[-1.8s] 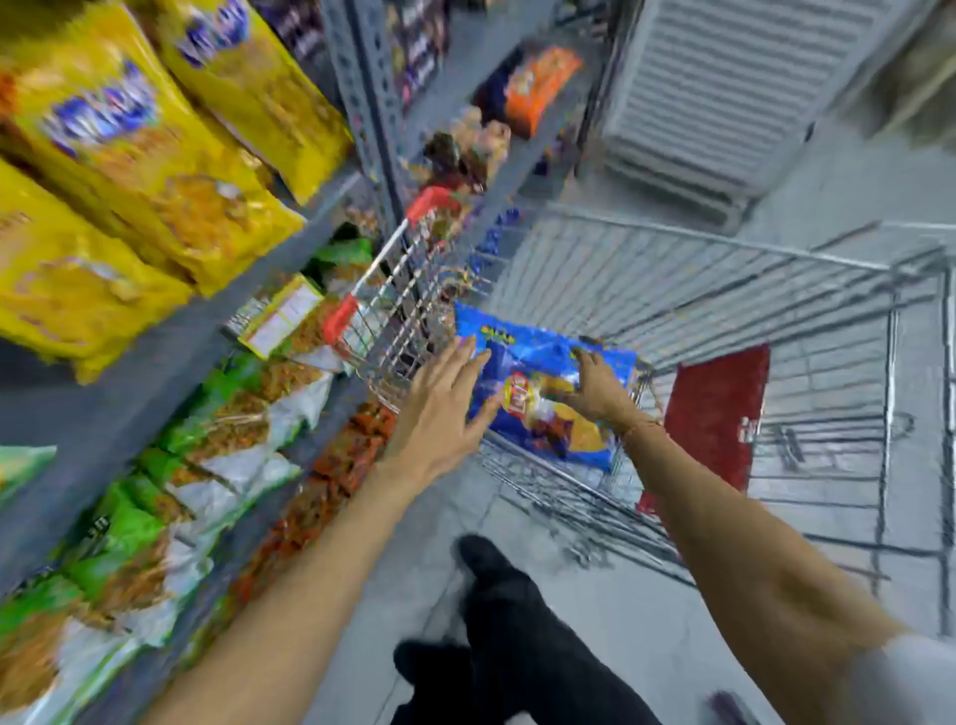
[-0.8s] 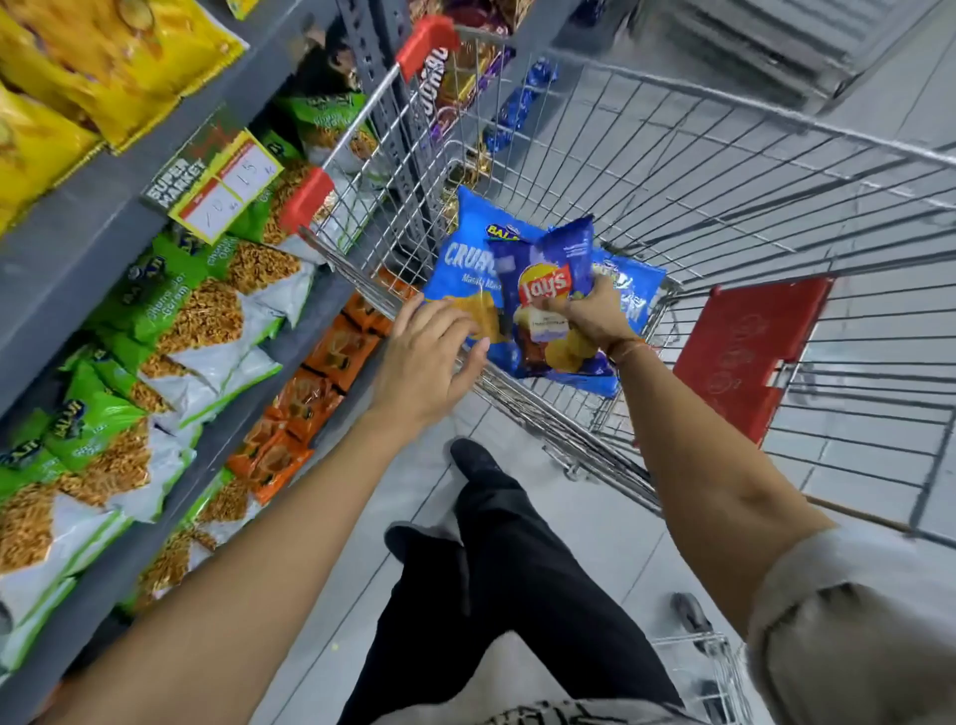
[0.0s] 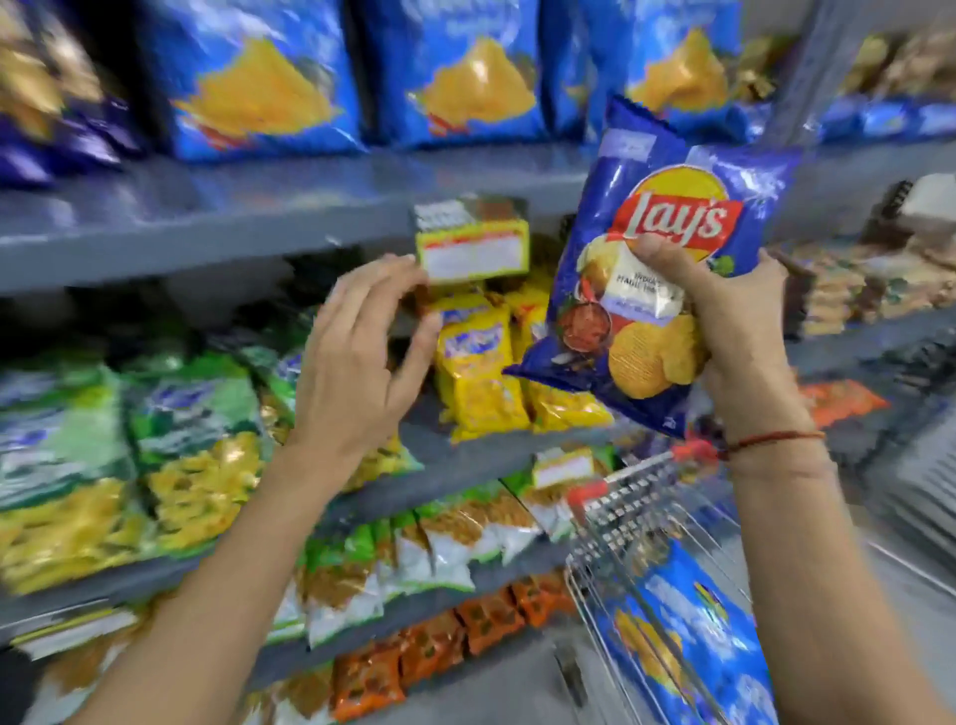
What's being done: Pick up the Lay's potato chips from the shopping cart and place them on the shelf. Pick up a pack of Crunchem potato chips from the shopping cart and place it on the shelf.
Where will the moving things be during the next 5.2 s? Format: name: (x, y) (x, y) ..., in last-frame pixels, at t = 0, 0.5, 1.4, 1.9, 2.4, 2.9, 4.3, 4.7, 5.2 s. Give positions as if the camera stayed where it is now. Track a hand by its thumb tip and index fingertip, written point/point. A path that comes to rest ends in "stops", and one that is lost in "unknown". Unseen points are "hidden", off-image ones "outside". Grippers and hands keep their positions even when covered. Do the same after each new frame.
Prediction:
dark blue Lay's chips bag: (654, 269) (137, 27) outside outside stops
blue Balaji Crunchem chips bag: (669, 625) (669, 625) (669, 625) (669, 625) (669, 625) (662, 625) (816, 341) (742, 35) outside
left hand: (430, 310)/(421, 278) outside outside (366, 326)/(362, 290) (635, 532)/(626, 513) (674, 543)/(651, 542) (768, 325)/(761, 308) (699, 93)/(659, 29) (496, 35)/outside
right hand: (636, 244)/(660, 233) outside outside (465, 244)/(495, 227) (741, 561)/(761, 569) (708, 623)/(720, 647) (849, 321)/(863, 315) outside outside

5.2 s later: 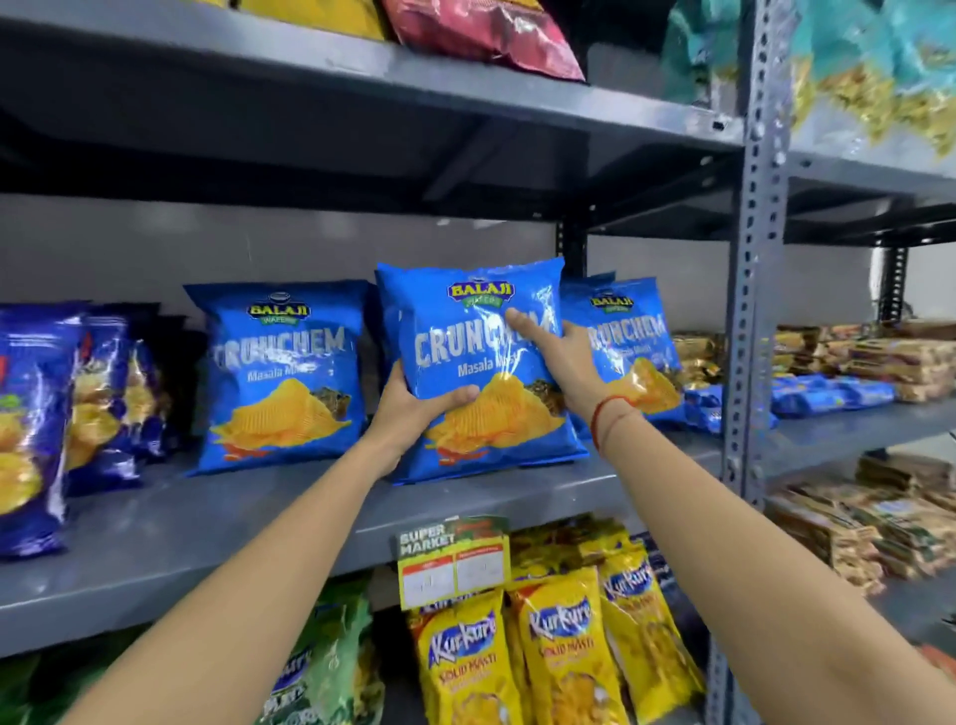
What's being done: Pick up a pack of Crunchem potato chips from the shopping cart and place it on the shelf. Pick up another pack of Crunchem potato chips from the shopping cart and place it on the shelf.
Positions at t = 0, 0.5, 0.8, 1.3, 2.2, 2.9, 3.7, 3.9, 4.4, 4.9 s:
blue Balaji Crunchem chips bag: (478, 369) (477, 375) (428, 385) stops
blue Balaji Crunchem chips bag: outside outside outside outside outside outside (581, 469) (424, 397) (255, 386) (264, 398)
left hand: (477, 392)/(443, 353) (472, 394)/(397, 366) (551, 442)/(514, 396) outside outside outside (538, 567)/(487, 487) (390, 483)/(352, 418) (245, 438)/(208, 405) (252, 433)/(217, 420)
right hand: (503, 315)/(513, 337) (518, 326)/(532, 345) (638, 409)/(639, 412) outside outside outside (609, 510)/(619, 473) (455, 424)/(488, 386) (282, 392)/(318, 374) (287, 387)/(330, 387)

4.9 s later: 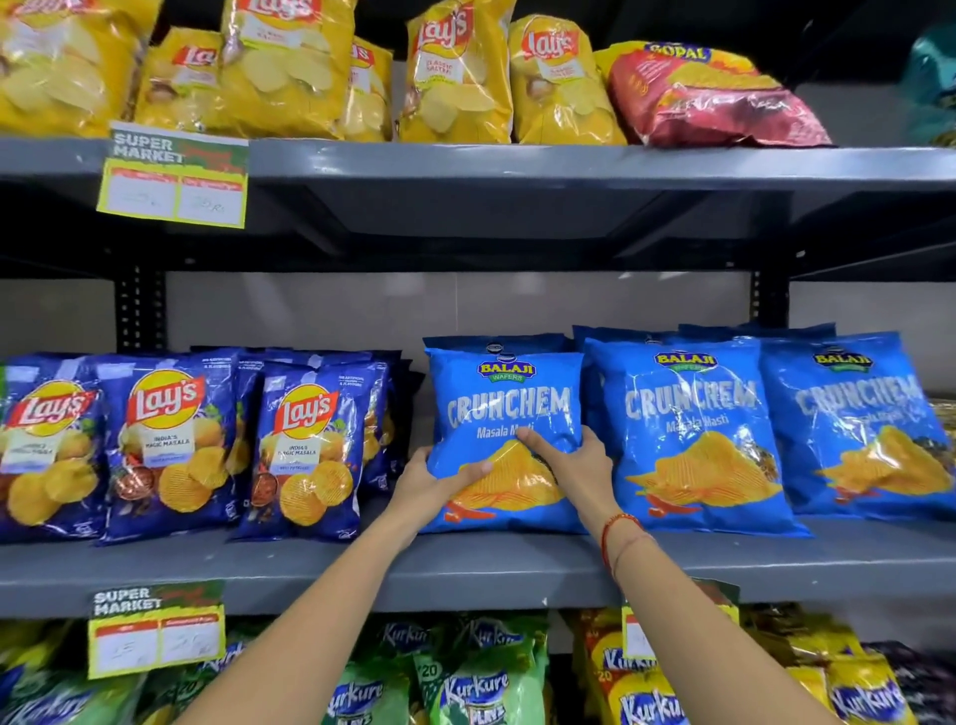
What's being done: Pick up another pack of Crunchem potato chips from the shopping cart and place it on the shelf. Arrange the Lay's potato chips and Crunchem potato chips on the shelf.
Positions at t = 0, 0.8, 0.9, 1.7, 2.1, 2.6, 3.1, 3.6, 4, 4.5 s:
dark blue Lay's chips bag: (306, 447) (318, 442) (316, 443) (300, 432) (287, 438) stops
blue Balaji Crunchem chips bag: (693, 433) (693, 433) (693, 433) (693, 433) (693, 433) (693, 433) (693, 433) (693, 433) (719, 436) (713, 420)
left hand: (491, 466)/(452, 450) (305, 582)/(283, 565) (301, 589)/(283, 567) (298, 592)/(283, 565) (382, 505)/(362, 477) (478, 399)/(471, 407) (486, 416)/(457, 402) (566, 381)/(536, 347) (665, 413)/(612, 428) (683, 428)/(634, 422)
right hand: (517, 429)/(544, 431) (307, 476)/(347, 453) (295, 492)/(334, 458) (295, 477)/(353, 440) (498, 397)/(525, 380) (536, 397)/(549, 405) (530, 401)/(546, 396) (640, 368)/(667, 357) (744, 403)/(787, 411) (724, 411)/(727, 406)

